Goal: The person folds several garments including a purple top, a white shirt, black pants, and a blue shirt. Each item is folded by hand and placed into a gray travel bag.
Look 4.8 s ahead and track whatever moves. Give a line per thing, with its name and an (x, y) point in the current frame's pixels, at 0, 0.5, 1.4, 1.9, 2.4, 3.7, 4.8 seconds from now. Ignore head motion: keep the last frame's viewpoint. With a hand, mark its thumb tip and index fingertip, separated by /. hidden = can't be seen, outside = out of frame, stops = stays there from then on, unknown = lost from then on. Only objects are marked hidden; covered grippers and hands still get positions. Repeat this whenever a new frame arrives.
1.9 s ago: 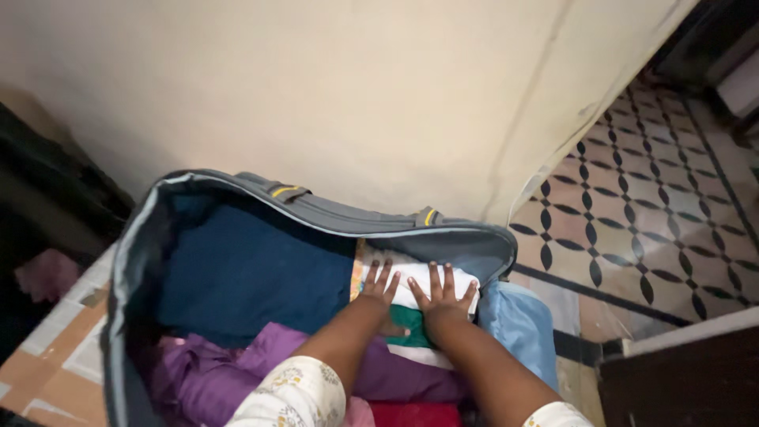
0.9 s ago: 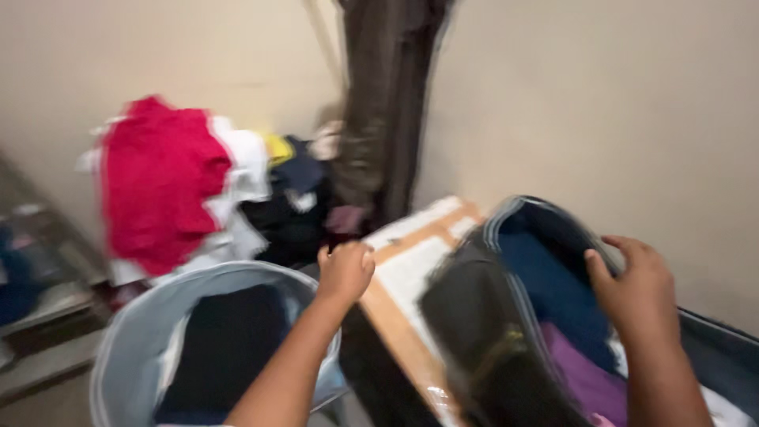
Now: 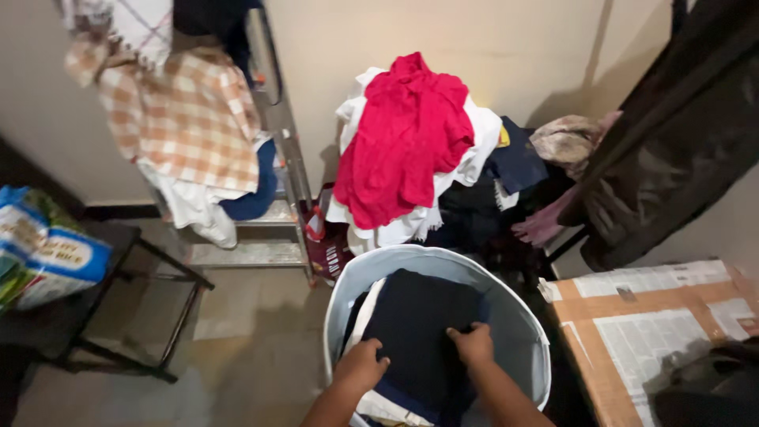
black pants: (421, 332) (427, 329) (643, 349) hidden hidden outside hidden
left hand: (390, 361)/(380, 343) (410, 327)/(411, 314) (457, 199)/(486, 172) unknown
right hand: (451, 329)/(470, 323) (441, 325)/(454, 295) outside unknown

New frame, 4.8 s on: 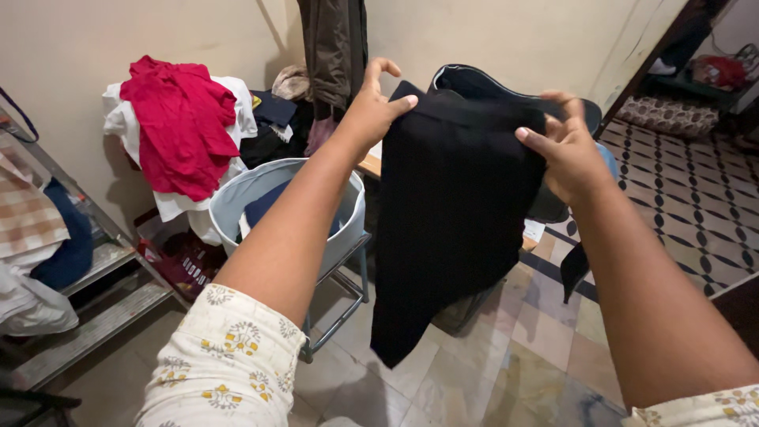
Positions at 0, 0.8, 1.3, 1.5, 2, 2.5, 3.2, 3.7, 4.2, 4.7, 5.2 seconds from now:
black pants: (453, 208) (438, 228) (452, 214) (447, 230) (466, 224) (459, 221) (477, 218) (468, 216) (479, 211) (471, 227) (483, 208)
left hand: (413, 105)/(403, 83) (408, 156)/(412, 142) (422, 147)/(434, 129) (427, 163)/(441, 128) (428, 149)/(417, 137) (428, 163)/(440, 127) (430, 138)/(426, 123) (437, 154)/(442, 123) (442, 149)/(435, 143) (445, 171)/(453, 131) (439, 151)/(436, 138)
right hand: (522, 135)/(532, 108) (507, 168)/(506, 158) (521, 174)/(516, 149) (516, 186)/(509, 156) (535, 161)/(533, 159) (521, 193)/(522, 163) (548, 173)/(552, 156) (530, 200)/(532, 163) (548, 182)/(548, 170) (551, 192)/(552, 169) (554, 189)/(556, 174)

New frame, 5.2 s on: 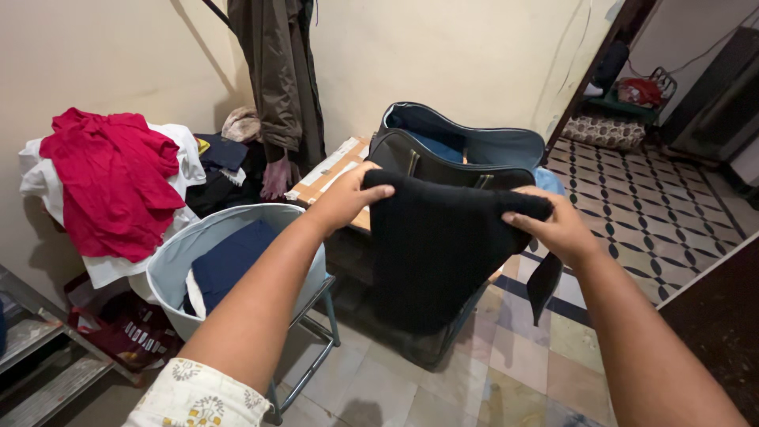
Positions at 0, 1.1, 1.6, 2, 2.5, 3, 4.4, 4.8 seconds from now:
black pants: (439, 243) (436, 245) (434, 251) (432, 245) (440, 238) (442, 244) (429, 257) (424, 258)
left hand: (390, 189)/(386, 176) (394, 192)/(390, 184) (399, 180)/(393, 164) (387, 170)/(365, 173) (381, 173)/(376, 180) (393, 175)/(388, 180) (409, 235)/(418, 194) (409, 240)/(413, 193)
right hand: (503, 219)/(504, 204) (496, 218)/(502, 201) (508, 194)/(504, 192) (505, 195)/(515, 181) (519, 187)/(528, 175) (523, 186)/(534, 177) (494, 196)/(501, 208) (490, 203)/(503, 204)

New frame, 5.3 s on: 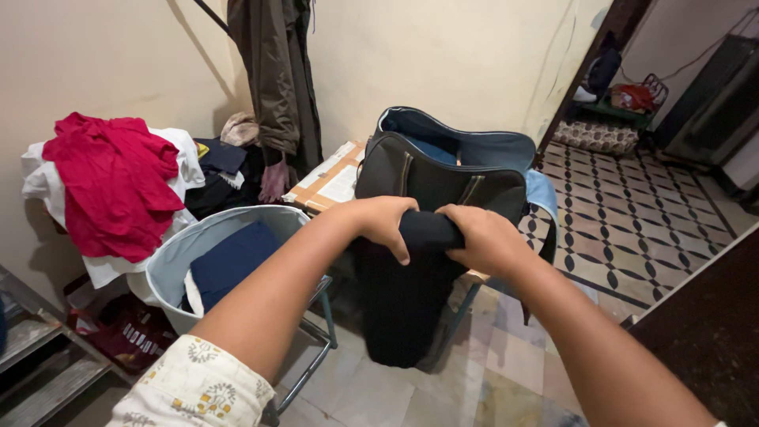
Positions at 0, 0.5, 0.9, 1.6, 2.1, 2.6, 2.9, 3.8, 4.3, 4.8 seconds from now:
black pants: (415, 279) (421, 289) (410, 297) (391, 287) (395, 285) (385, 277) (397, 292) (397, 291) (400, 299) (404, 269)
left hand: (402, 261)/(415, 215) (390, 256)/(407, 229) (404, 284)/(398, 242) (389, 269)/(393, 243) (396, 274)/(392, 252) (400, 274)/(394, 246) (394, 278)/(394, 243) (387, 288)/(399, 237) (388, 296)/(394, 261) (392, 290)/(397, 250)
right hand: (447, 252)/(437, 213) (474, 264)/(457, 240) (444, 265)/(436, 231) (424, 269)/(408, 231) (409, 273)/(401, 234) (405, 273)/(395, 231) (405, 281)/(400, 249) (408, 282)/(403, 251) (409, 293)/(409, 258) (413, 289)/(407, 254)

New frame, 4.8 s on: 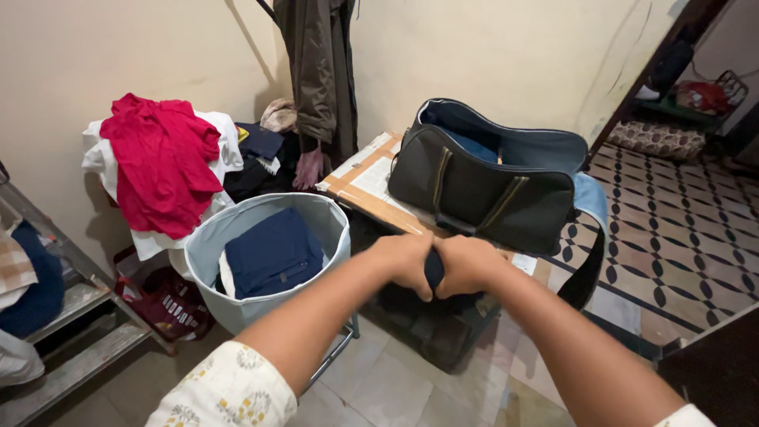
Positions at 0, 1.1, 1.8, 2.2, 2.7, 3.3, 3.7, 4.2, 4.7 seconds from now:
black pants: (434, 275) (438, 230) (517, 129) (538, 115) (546, 159) (530, 201) (535, 197) (525, 205) (539, 182)
left hand: (420, 295)/(428, 254) (434, 259)/(445, 212) (498, 149)/(529, 111) (524, 126)/(558, 129) (531, 171)/(555, 173) (498, 209)/(522, 206) (512, 204)/(517, 205) (502, 211)/(500, 213) (452, 134)/(455, 132)
right hand: (442, 297)/(438, 259) (448, 251)/(441, 218) (522, 155)/(518, 124) (543, 140)/(544, 109) (552, 187)/(556, 156) (542, 219)/(535, 196) (545, 218)/(548, 212) (534, 230)/(536, 231) (551, 145)/(550, 144)

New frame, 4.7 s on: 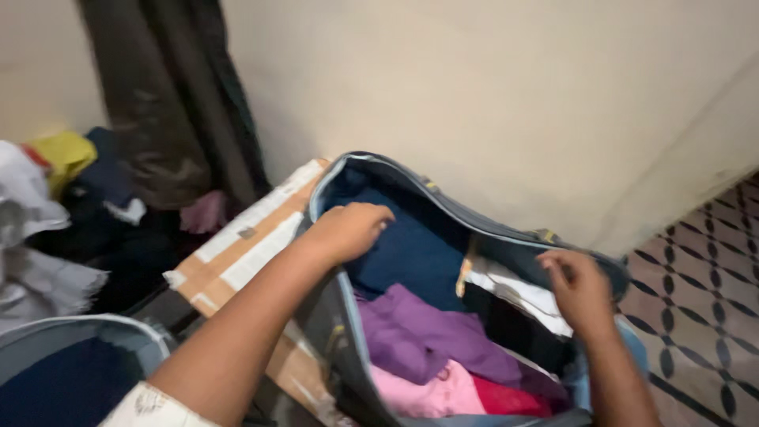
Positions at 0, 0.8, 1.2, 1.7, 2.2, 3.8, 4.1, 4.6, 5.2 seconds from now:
navy blue pants: (65, 382) (65, 382) outside (110, 418) (92, 408) hidden outside outside outside
left hand: (376, 232)/(385, 225) outside outside outside outside unknown
right hand: (548, 265)/(546, 262) (72, 364)/(56, 356) outside outside outside/(41, 424) unknown

